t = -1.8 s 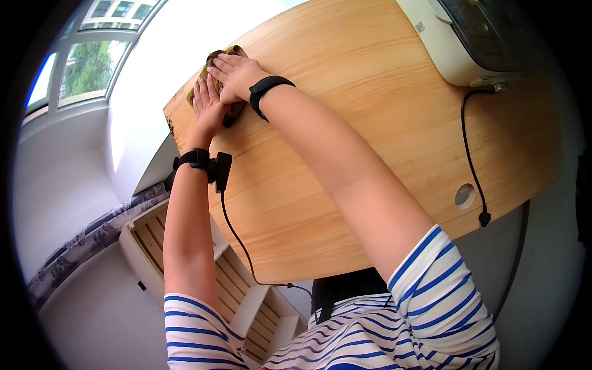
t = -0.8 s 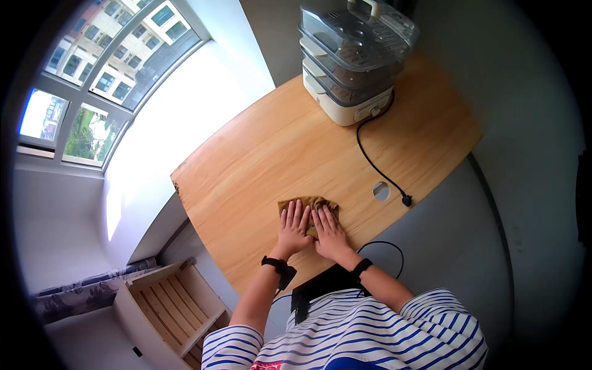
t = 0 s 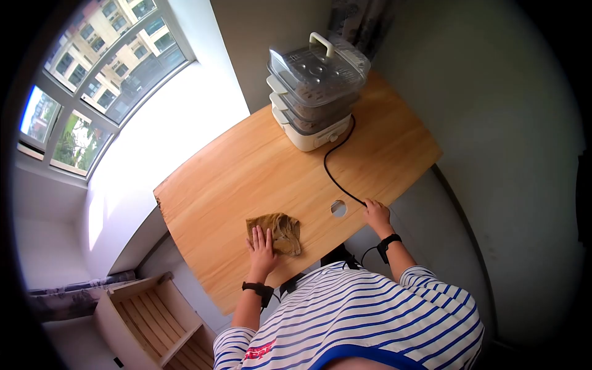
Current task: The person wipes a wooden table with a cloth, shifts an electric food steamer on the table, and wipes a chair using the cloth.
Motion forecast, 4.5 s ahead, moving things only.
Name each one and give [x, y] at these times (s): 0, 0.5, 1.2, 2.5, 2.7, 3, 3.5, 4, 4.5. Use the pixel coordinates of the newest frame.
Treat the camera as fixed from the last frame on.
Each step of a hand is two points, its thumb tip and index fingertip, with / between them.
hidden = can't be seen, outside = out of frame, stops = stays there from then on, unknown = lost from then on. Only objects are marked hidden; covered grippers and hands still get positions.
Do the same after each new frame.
tiered electric food steamer: [314, 94] [314, 94] [310, 93] [317, 87] [316, 86] [318, 90] [316, 89] [308, 96] [300, 101]
black power cord with plug: [327, 167] [361, 104] hidden hidden hidden hidden hidden hidden [325, 69]
left hand: [276, 255]/[267, 230] [283, 167]/[271, 166] [265, 115]/[269, 116] [279, 114]/[280, 112] [280, 114]/[281, 113] [278, 120]/[283, 117] [277, 122]/[279, 120] [275, 132]/[275, 130] [279, 149]/[277, 147]
right hand: [366, 208]/[368, 201] [405, 124]/[402, 119] [348, 87]/[341, 93] [344, 90]/[337, 95] [343, 89]/[336, 94] [345, 91]/[338, 96] [346, 98]/[339, 104] [337, 95]/[330, 100] [330, 99]/[323, 103]

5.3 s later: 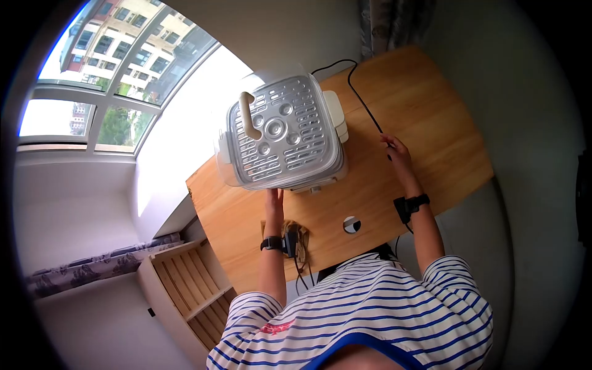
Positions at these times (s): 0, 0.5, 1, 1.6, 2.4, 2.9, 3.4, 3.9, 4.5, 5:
mustard brown cleaning cloth: [290, 236] [290, 236] [290, 236] [290, 236] [290, 236] [281, 238] [271, 263] [267, 278] [268, 329] outside
black power cord with plug: [352, 86] [341, 180] [324, 199] [326, 185] stops
left hand: [269, 187]/[267, 175] [268, 232]/[270, 221] [264, 257]/[265, 247] [283, 222]/[261, 203] [297, 195]/[279, 184] [287, 242]/[277, 226] [263, 275]/[261, 263] [261, 281]/[264, 273] [266, 326]/[268, 322] outside
right hand: [384, 148]/[379, 135] [359, 249]/[360, 233] [299, 253]/[307, 236] [322, 192]/[335, 166] [330, 170]/[335, 149] [280, 264]/[273, 252] [265, 282]/[264, 272] [265, 297]/[267, 298] [265, 344]/[268, 344] outside

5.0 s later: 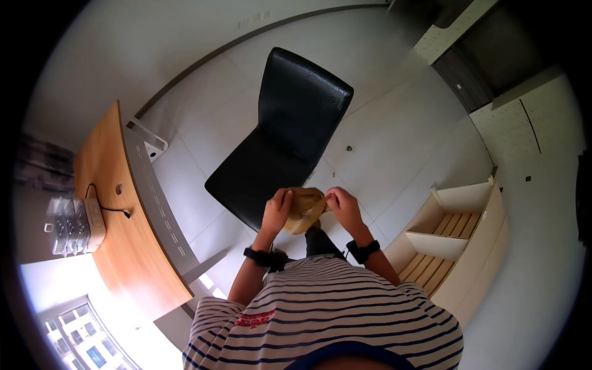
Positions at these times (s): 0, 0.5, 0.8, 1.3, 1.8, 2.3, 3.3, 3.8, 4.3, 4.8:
mustard brown cleaning cloth: [304, 208] [331, 75] [317, 89] [312, 88] [305, 88] [280, 83] [267, 79] [250, 78] [255, 78] [247, 76]
black leather chair: [279, 141] [274, 137] [272, 143] [270, 146] [267, 140] [251, 129] [241, 122] [229, 118] [229, 117] [223, 114]
left hand: [289, 192]/[289, 193] [347, 70]/[345, 52] [344, 81]/[343, 72] [338, 80]/[340, 74] [330, 77]/[332, 72] [298, 73]/[303, 67] [278, 63]/[285, 59] [254, 71]/[265, 65] [250, 71]/[260, 63] [243, 68]/[251, 61]
right hand: [330, 200]/[328, 197] [345, 81]/[359, 58] [334, 93]/[334, 86] [324, 94]/[323, 87] [315, 91]/[314, 87] [292, 85]/[291, 80] [276, 82]/[276, 77] [255, 81]/[257, 75] [261, 87]/[260, 81] [246, 72]/[247, 67]

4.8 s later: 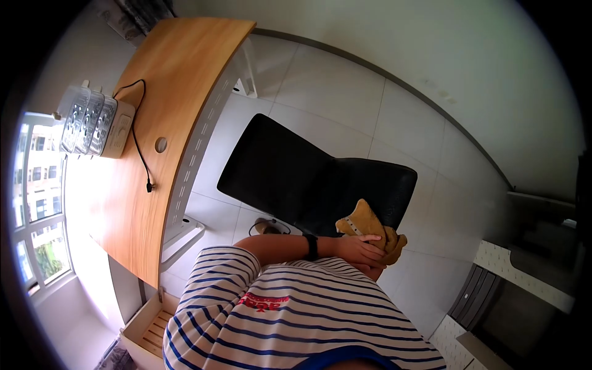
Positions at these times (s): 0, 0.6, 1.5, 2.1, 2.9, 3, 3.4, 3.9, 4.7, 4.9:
mustard brown cleaning cloth: [369, 229] [387, 189] [397, 186] [386, 174] [365, 190] [348, 198] [235, 171] [157, 137] [130, 46] [164, 72]
black leather chair: [319, 183] [326, 162] [320, 153] [324, 144] stops
left hand: [369, 269]/[382, 267] [385, 223]/[399, 219] [406, 194]/[418, 197] [413, 162]/[407, 164] [361, 183]/[370, 169] [345, 185]/[357, 171] [229, 188]/[244, 168] [144, 156]/[145, 140] [104, 59]/[107, 50] [143, 93]/[144, 82]
right hand: [372, 237]/[380, 227] [375, 212]/[386, 199] [365, 208]/[393, 200] [371, 197]/[403, 193] [392, 187]/[391, 182] [374, 191]/[374, 185] [268, 168]/[266, 154] [173, 132]/[176, 134] [141, 28]/[151, 31] [175, 78]/[191, 68]

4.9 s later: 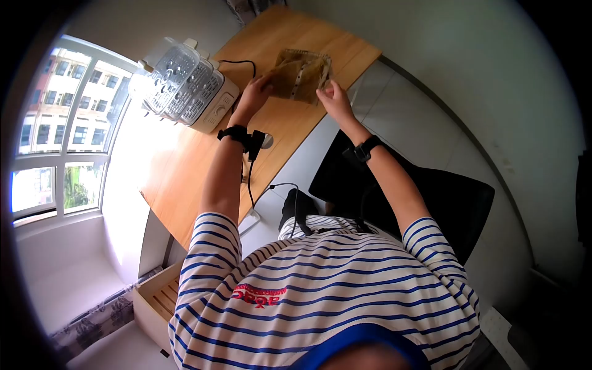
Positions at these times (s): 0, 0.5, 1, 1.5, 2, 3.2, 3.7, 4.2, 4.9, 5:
mustard brown cleaning cloth: [300, 76] [297, 87] [303, 48] [295, 75] [278, 134] [368, 70] [328, 130] [352, 185] [373, 212] [367, 208]
left hand: [269, 87]/[271, 75] [290, 98]/[279, 84] [296, 55]/[290, 45] [286, 89]/[282, 75] [265, 152]/[262, 134] [359, 73]/[362, 62] [334, 129]/[341, 119] [344, 176]/[339, 170] [363, 204]/[364, 196] [359, 203]/[362, 194]
right hand: [315, 90]/[329, 84] [294, 98]/[300, 83] [298, 56]/[308, 46] [287, 88]/[298, 79] [268, 155]/[276, 140] [357, 77]/[373, 73] [328, 134]/[333, 138] [358, 199]/[368, 191] [370, 231]/[380, 226] [366, 227]/[375, 224]

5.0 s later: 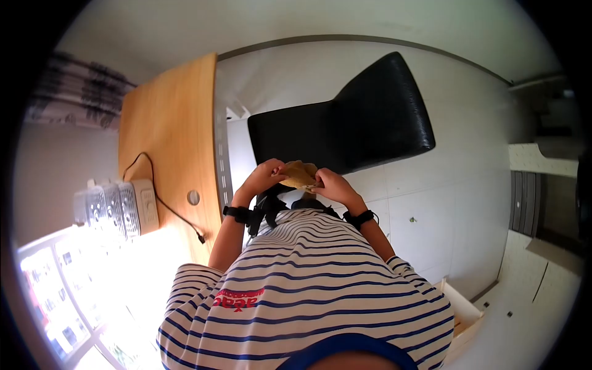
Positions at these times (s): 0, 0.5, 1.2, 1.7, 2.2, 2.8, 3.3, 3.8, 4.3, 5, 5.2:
mustard brown cleaning cloth: [298, 175] [261, 178] [261, 183] [282, 196] [256, 199] [183, 151] [190, 148] [186, 107] [198, 69] [146, 105] [134, 113]
left hand: [286, 177]/[283, 169] [251, 185]/[250, 178] [251, 190]/[250, 182] [269, 201]/[270, 191] [247, 212]/[246, 203] [183, 164]/[166, 159] [222, 173]/[201, 165] [214, 118]/[197, 111] [211, 85]/[204, 75] [138, 124]/[134, 119] [126, 130]/[121, 126]
right hand: [314, 189]/[319, 180] [279, 189]/[281, 181] [282, 191]/[283, 183] [301, 212]/[302, 204] [278, 212]/[276, 203] [189, 149]/[180, 131] [201, 144]/[194, 131] [183, 101]/[177, 96] [201, 57]/[204, 55] [143, 106]/[140, 95] [127, 110]/[125, 100]

